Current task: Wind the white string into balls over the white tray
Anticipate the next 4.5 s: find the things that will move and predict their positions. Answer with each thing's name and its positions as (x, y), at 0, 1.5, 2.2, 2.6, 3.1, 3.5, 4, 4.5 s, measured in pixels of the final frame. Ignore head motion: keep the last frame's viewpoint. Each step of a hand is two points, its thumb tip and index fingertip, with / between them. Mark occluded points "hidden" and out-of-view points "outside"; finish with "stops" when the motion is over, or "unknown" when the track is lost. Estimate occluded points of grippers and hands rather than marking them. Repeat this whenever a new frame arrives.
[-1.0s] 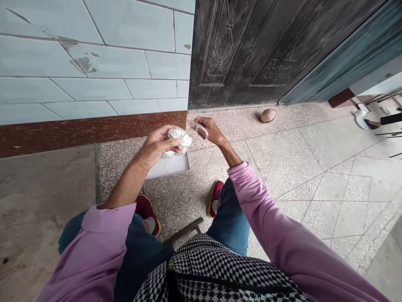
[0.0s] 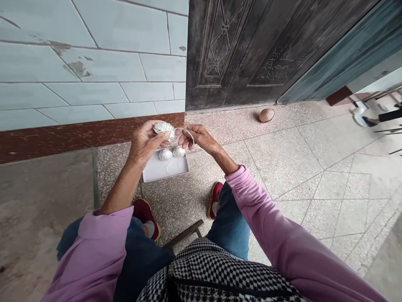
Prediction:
large white string ball: (165, 131) (160, 130) (181, 140) (167, 125) (168, 127) (169, 136) (167, 132) (170, 136)
left hand: (173, 133)/(164, 126) (163, 129)/(149, 126) (177, 143)/(172, 136) (168, 129)/(164, 120) (172, 135)/(164, 126) (175, 137)/(167, 133) stops
right hand: (173, 127)/(177, 136) (154, 141)/(166, 151) (169, 129)/(181, 133) (164, 128)/(172, 133) (160, 129)/(170, 133) (161, 142)/(175, 140) (155, 137)/(173, 138) (161, 135)/(176, 138)

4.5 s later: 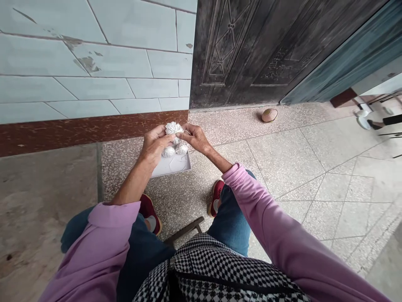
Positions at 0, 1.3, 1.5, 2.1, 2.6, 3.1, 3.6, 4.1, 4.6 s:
large white string ball: (174, 131) (182, 139) (171, 128) (189, 145) (166, 124) (172, 131) (177, 129) (172, 129) (182, 139)
left hand: (178, 132)/(172, 128) (185, 143)/(182, 136) (173, 131)/(167, 126) (188, 152)/(187, 143) (168, 126)/(161, 120) (178, 137)/(168, 127) (179, 134)/(172, 124) (179, 134)/(170, 125) (186, 138)/(180, 132)
right hand: (166, 129)/(180, 133) (172, 126)/(191, 137) (171, 134)/(181, 146) (177, 121)/(191, 136) (173, 143)/(180, 151) (177, 135)/(182, 146) (175, 131)/(188, 139) (168, 137)/(181, 145) (179, 123)/(193, 134)

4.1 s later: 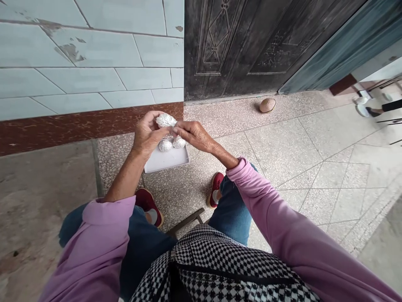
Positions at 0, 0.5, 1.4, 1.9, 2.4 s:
large white string ball: (166, 122) (177, 133) (175, 135) (161, 124) (177, 131)
left hand: (174, 127)/(164, 118) (180, 130)/(174, 125) (182, 136)/(176, 130) (166, 126)/(154, 119) (181, 135)/(176, 125)
right hand: (162, 130)/(176, 138) (173, 116)/(188, 127) (172, 118)/(179, 129) (162, 133)/(172, 144) (174, 110)/(186, 125)

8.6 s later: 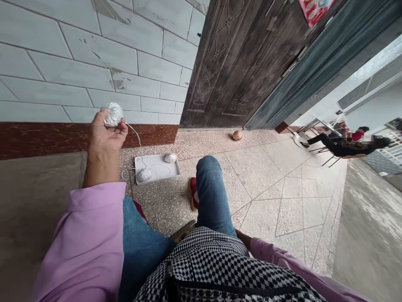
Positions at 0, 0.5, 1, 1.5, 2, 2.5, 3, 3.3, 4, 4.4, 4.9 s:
large white string ball: (113, 115) (150, 124) (161, 120) (159, 127) (170, 126) (166, 127) (173, 128) (169, 125) (175, 136) (168, 126) (167, 136)
left hand: (111, 106)/(106, 113) (151, 119)/(144, 119) (165, 115)/(156, 119) (168, 127)/(160, 127) (173, 126)/(167, 123) (172, 129)/(165, 126) (177, 130)/(170, 125) (173, 126)/(166, 120) (180, 138)/(175, 131) (173, 128)/(164, 123) (172, 138)/(169, 136)

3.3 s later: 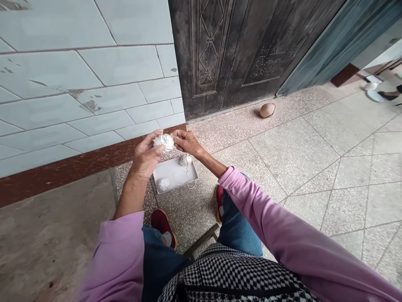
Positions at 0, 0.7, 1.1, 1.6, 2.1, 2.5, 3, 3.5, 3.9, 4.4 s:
large white string ball: (164, 143) (175, 154) (164, 143) (167, 154) (163, 149) (160, 149) (168, 152) (160, 148) (175, 158) (159, 148)
left hand: (168, 146)/(161, 135) (181, 158)/(175, 145) (168, 148)/(160, 138) (173, 157)/(171, 150) (162, 152)/(162, 145) (166, 153)/(163, 145) (170, 156)/(169, 145) (167, 153)/(163, 143) (176, 162)/(176, 155) (161, 147)/(158, 141)
right hand: (161, 136)/(170, 140) (167, 140)/(179, 145) (170, 139)/(175, 146) (156, 148)/(177, 150) (166, 143)/(177, 147) (159, 156)/(172, 161) (164, 139)/(179, 146) (159, 156)/(174, 160) (165, 145)/(179, 147) (157, 154)/(172, 156)

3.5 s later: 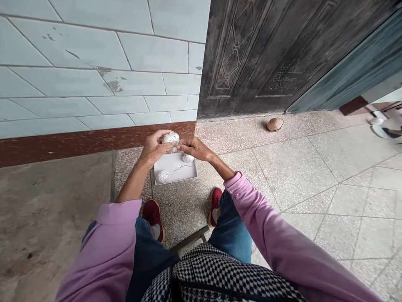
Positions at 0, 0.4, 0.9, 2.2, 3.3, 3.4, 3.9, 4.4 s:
large white string ball: (170, 139) (183, 151) (170, 138) (167, 134) (160, 132) (159, 131) (158, 130) (167, 132)
left hand: (177, 144)/(173, 135) (184, 155)/(184, 148) (173, 138)/(170, 132) (173, 138)/(160, 129) (161, 131)/(153, 128) (159, 129)/(150, 128) (160, 127)/(151, 127) (168, 132)/(159, 129)
right hand: (168, 147)/(181, 153) (175, 137)/(189, 142) (166, 143)/(180, 149) (167, 152)/(172, 158) (162, 145)/(174, 155) (160, 148)/(173, 157) (169, 143)/(170, 140) (162, 138)/(174, 146)

